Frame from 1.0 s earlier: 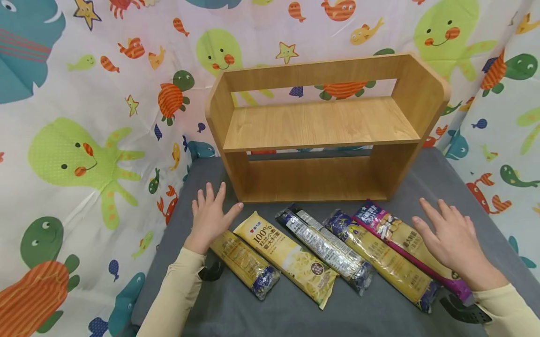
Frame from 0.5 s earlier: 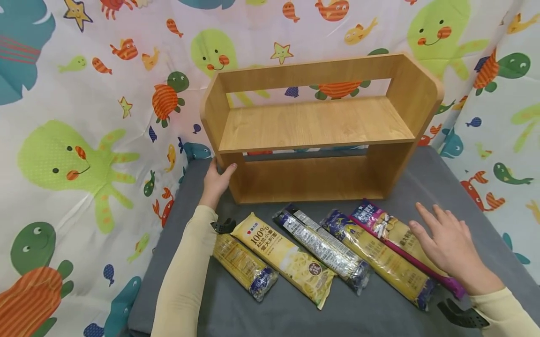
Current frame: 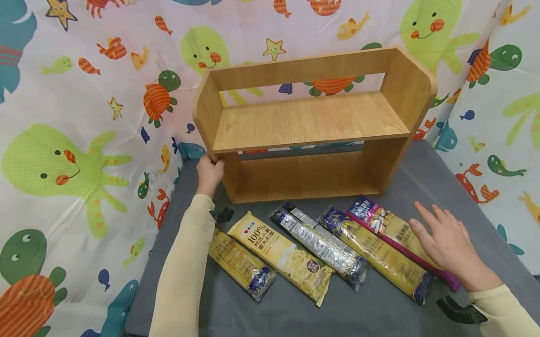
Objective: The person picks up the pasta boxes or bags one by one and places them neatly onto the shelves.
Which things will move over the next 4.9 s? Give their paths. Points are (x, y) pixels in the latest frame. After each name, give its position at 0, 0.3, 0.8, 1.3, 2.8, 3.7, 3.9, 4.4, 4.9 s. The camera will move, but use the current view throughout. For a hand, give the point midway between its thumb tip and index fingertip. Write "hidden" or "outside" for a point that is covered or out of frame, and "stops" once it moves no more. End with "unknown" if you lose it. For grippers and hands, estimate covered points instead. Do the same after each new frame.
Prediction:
purple-edged spaghetti bag: (402, 239) (402, 239) (402, 237) (403, 240) (240, 133) (232, 130) stops
narrow clear spaghetti bag with blue ends: (236, 260) (236, 260) (236, 260) (236, 260) (236, 260) (236, 260) (236, 260) (229, 263) (255, 281)
right hand: (412, 210) (415, 213) (422, 238) (422, 248) (247, 135) (257, 211) (252, 250) (237, 267) (267, 284)

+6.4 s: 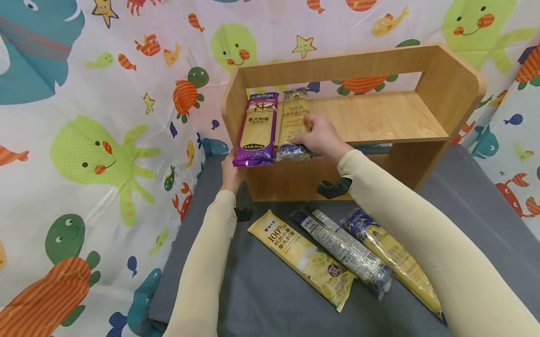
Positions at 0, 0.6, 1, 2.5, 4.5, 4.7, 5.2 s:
wide yellow spaghetti bag with blue ends: (398, 261) (398, 261) (398, 261) (425, 245) (334, 123) stops
right hand: (300, 126) (320, 136) (379, 219) (436, 246) (391, 164) (389, 214) (358, 244)

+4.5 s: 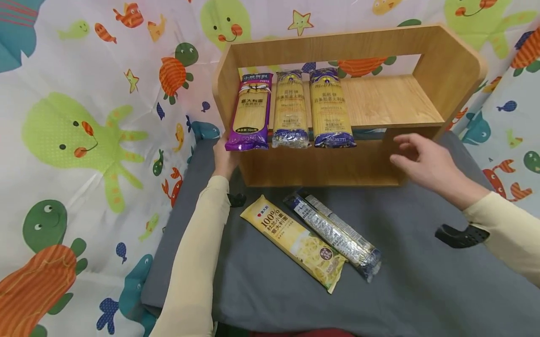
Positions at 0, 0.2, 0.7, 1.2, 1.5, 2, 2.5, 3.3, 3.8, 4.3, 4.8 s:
silver and dark blue pasta bag: (334, 233) (334, 233) (334, 233) (335, 239) (354, 255) (419, 243) (395, 128) (368, 105) stops
right hand: (388, 151) (383, 201) (350, 230) (343, 240) (363, 258) (430, 245) (400, 124) (373, 99) (381, 96) (411, 154) (330, 242)

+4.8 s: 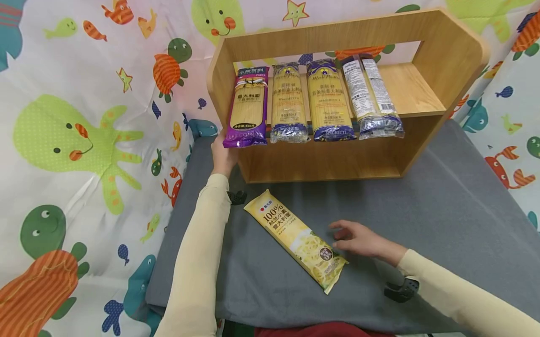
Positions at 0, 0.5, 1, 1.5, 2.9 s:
pale yellow pasta bag marked 100%: (296, 239) (294, 239) (311, 257) (384, 269) (418, 96)
right hand: (332, 236) (308, 243) (322, 260) (395, 274) (424, 94)

